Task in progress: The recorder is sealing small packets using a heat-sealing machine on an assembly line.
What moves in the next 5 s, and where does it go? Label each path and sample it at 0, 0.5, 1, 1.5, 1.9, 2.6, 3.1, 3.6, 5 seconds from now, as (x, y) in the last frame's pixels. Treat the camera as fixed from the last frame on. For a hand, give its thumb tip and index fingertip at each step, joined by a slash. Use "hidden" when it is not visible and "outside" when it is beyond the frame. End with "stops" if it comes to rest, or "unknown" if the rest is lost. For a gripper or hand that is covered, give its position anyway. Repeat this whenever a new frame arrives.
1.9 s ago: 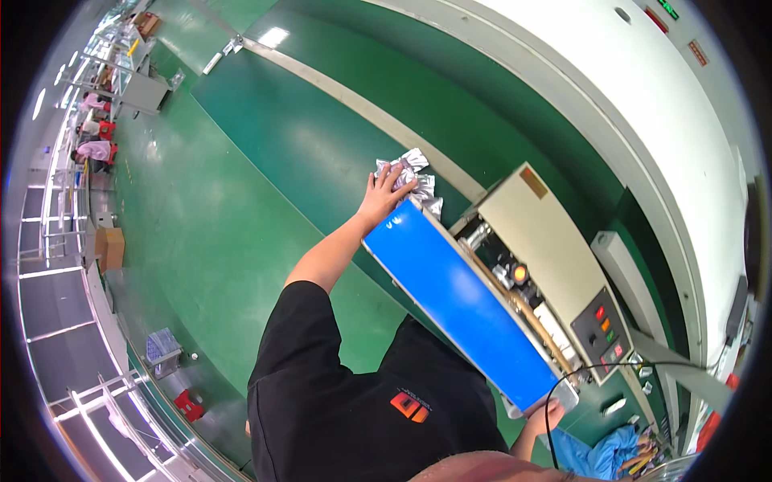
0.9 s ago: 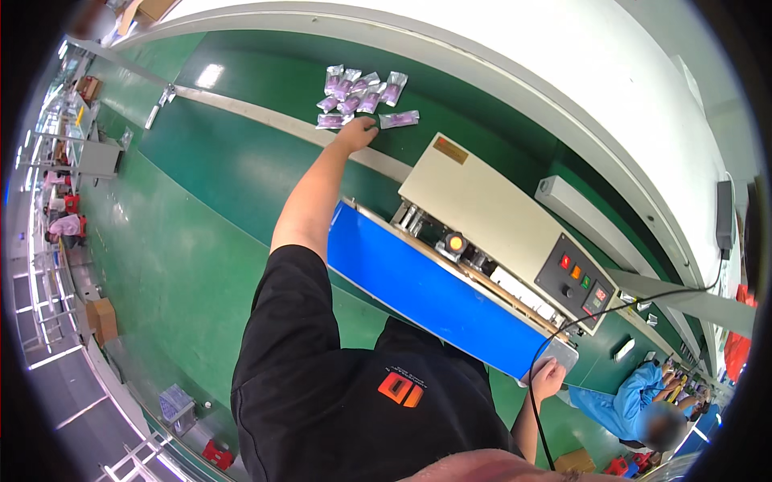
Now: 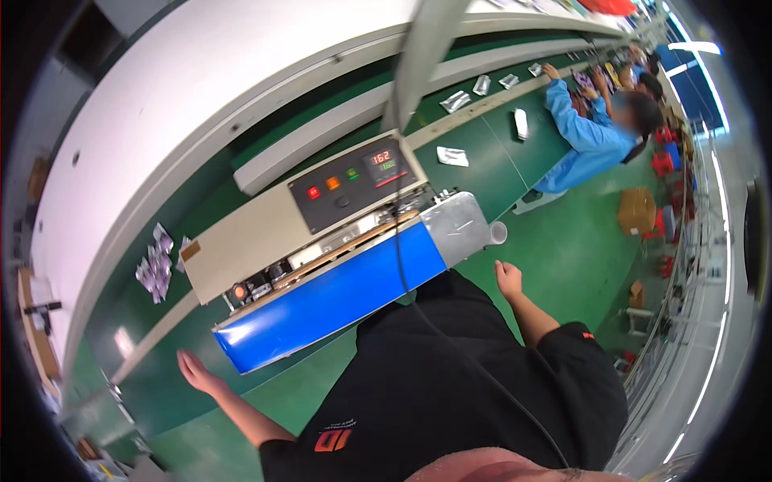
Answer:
silver foil packet: (455, 101) (455, 101) (458, 95) (475, 193) (453, 223) (439, 217) (432, 217) (420, 223) (255, 312)
silver foil packet: (481, 84) (481, 84) (481, 84) (481, 84) (481, 84) (481, 84) (481, 84) (481, 84) (431, 98)
left hand: (185, 360)/(181, 351) (354, 339)/(359, 338) (392, 355)/(388, 355) (439, 216)/(434, 212) (421, 220)/(423, 222) (407, 214)/(410, 215) (399, 216)/(403, 218) (389, 220)/(392, 222) (368, 324)/(370, 324)
right hand: (497, 262)/(500, 273) (480, 143)/(479, 153) (438, 103)/(449, 108) (452, 210)/(451, 199) (436, 215)/(434, 218) (426, 209)/(423, 213) (421, 211)/(418, 216) (410, 214)/(409, 220) (425, 98)/(433, 105)

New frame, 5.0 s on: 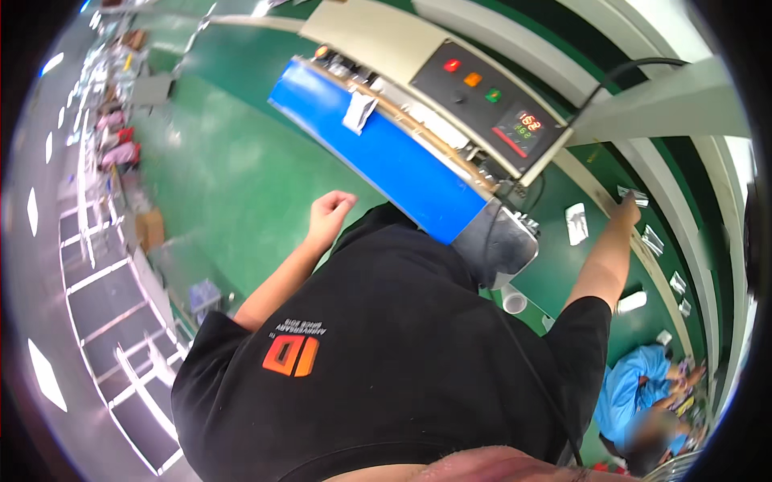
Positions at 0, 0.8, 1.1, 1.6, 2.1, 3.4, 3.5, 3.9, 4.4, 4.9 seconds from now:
silver foil packet: (632, 196) (469, 230) (470, 223) (473, 212) (435, 180) (326, 97) (326, 97) (326, 97) (326, 97) hidden
silver foil packet: (653, 240) (653, 240) (653, 240) (653, 240) (653, 240) (621, 206) (587, 225) (473, 224) (470, 223) (477, 211)
left hand: (355, 200)/(356, 202) (477, 212)/(479, 216) (477, 203)/(479, 210) (477, 189)/(475, 197) (445, 156)/(446, 165) (427, 219)/(432, 211) (452, 219)/(462, 208) (472, 214)/(476, 215) (474, 205)/(476, 208) (479, 194)/(479, 200)
right hand: (630, 191)/(626, 203) (490, 234)/(489, 231) (492, 229)/(490, 227) (489, 212)/(485, 210) (463, 179)/(457, 177) (616, 208)/(622, 207) (579, 228)/(589, 226) (484, 231)/(488, 227) (492, 226)/(487, 224) (496, 215)/(490, 213)

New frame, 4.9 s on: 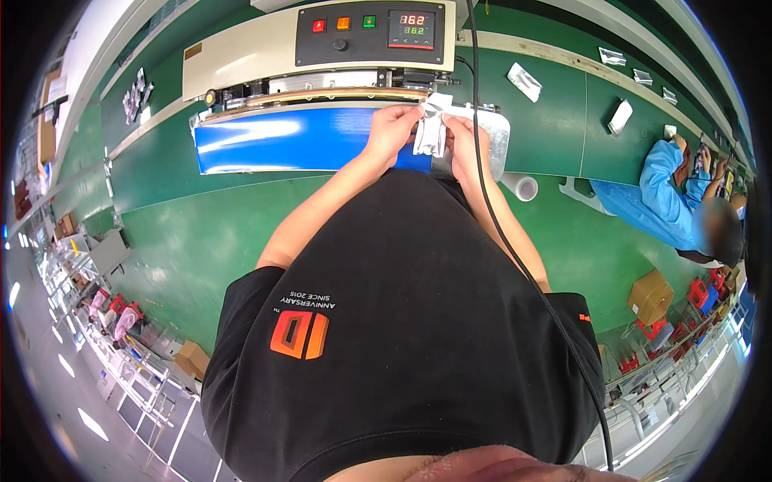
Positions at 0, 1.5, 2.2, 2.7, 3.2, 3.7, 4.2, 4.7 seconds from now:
silver foil packet: (431, 125) (254, 129) (254, 129) (254, 129) hidden hidden hidden hidden
silver foil packet: (612, 57) (612, 57) (576, 37) (395, 165) (433, 132) (432, 125) (404, 126) (337, 121)
left hand: (421, 110)/(426, 115) (361, 191)/(359, 192) (383, 170)/(384, 168) (455, 132)/(457, 127) (430, 117)/(435, 121) (424, 110)/(430, 114) (404, 104)/(410, 112) (343, 127)/(341, 123)
right hand: (448, 116)/(443, 119) (570, 63)/(588, 62) (566, 45)/(568, 49) (463, 159)/(465, 152) (450, 126)/(449, 127) (448, 116)/(444, 116) (427, 108)/(425, 109) (402, 121)/(399, 128)

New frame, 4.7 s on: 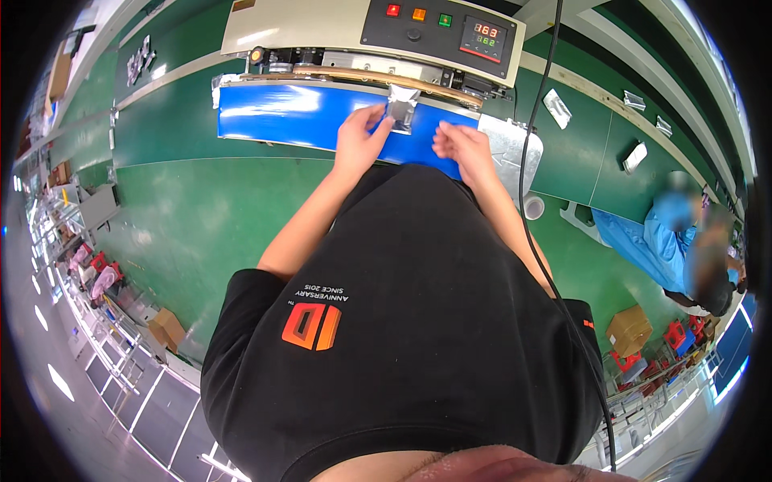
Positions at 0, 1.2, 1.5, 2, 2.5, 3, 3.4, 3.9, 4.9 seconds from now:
silver foil packet: (401, 108) (285, 87) (285, 87) (285, 87) hidden hidden hidden hidden hidden
silver foil packet: (633, 100) (630, 90) (619, 107) (513, 171) (505, 149) (513, 144) (505, 141) (443, 129) (287, 95)
left hand: (389, 116)/(386, 111) (395, 195)/(392, 199) (459, 160)/(455, 157) (475, 138)/(479, 139) (471, 120)/(473, 122) (465, 116)/(469, 121) (459, 113)/(463, 117) (414, 103)/(418, 106) (380, 161)/(380, 164)
right hand: (448, 122)/(442, 129) (616, 87)/(611, 93) (603, 116)/(604, 119) (499, 153)/(496, 153) (492, 134)/(488, 135) (486, 130)/(484, 131) (480, 125)/(477, 129) (444, 119)/(440, 123) (617, 112)/(624, 107)

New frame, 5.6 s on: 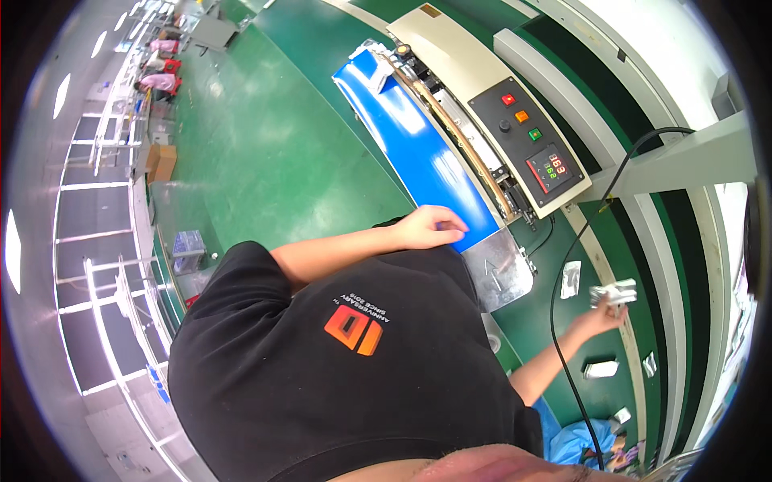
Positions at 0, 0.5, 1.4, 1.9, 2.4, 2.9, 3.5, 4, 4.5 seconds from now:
silver foil packet: (614, 293) (479, 244) (486, 229) (466, 195) (441, 151) (441, 151) (388, 79) (366, 49) hidden
left hand: (459, 237)/(462, 232) (489, 242)/(490, 245) (492, 213)/(492, 219) (471, 179)/(472, 185) (418, 159)/(415, 163) (383, 123)/(382, 129) (383, 89)/(377, 72) (365, 66)/(360, 47) (359, 47)/(351, 37)
right hand: (607, 295)/(623, 304) (494, 257)/(492, 254) (501, 236)/(496, 235) (485, 204)/(479, 202) (495, 246)/(489, 244) (516, 268)/(505, 272) (519, 268)/(509, 275) stops

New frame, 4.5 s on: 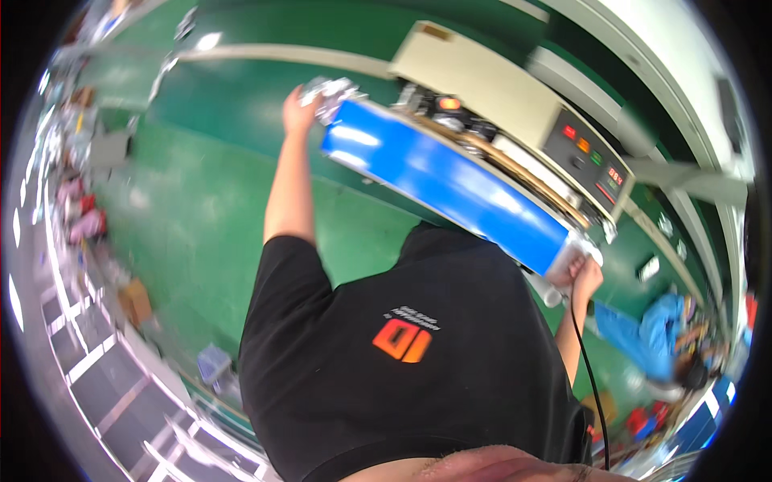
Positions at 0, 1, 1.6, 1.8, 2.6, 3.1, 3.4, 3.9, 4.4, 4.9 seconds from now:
silver foil packet: (665, 224) (665, 224) (665, 211) (656, 241) (592, 266) (595, 261) (593, 257) (567, 240) (561, 208) (561, 208)
left hand: (321, 96)/(300, 87) (407, 271)/(404, 259) (442, 295)/(435, 287) (543, 259)/(546, 247) (569, 240)/(566, 239) (569, 229)/(567, 233) (565, 223)/(563, 229) (536, 201)/(536, 206) (509, 225)/(506, 223) (538, 241)/(534, 242)
right hand: (591, 254)/(583, 256) (651, 217)/(653, 218) (653, 207)/(656, 204) (642, 237)/(650, 236) (579, 250)/(574, 249) (577, 241)/(572, 242) (572, 235)/(567, 235) (550, 217)/(544, 217) (572, 245)/(566, 248) (625, 248)/(621, 247)

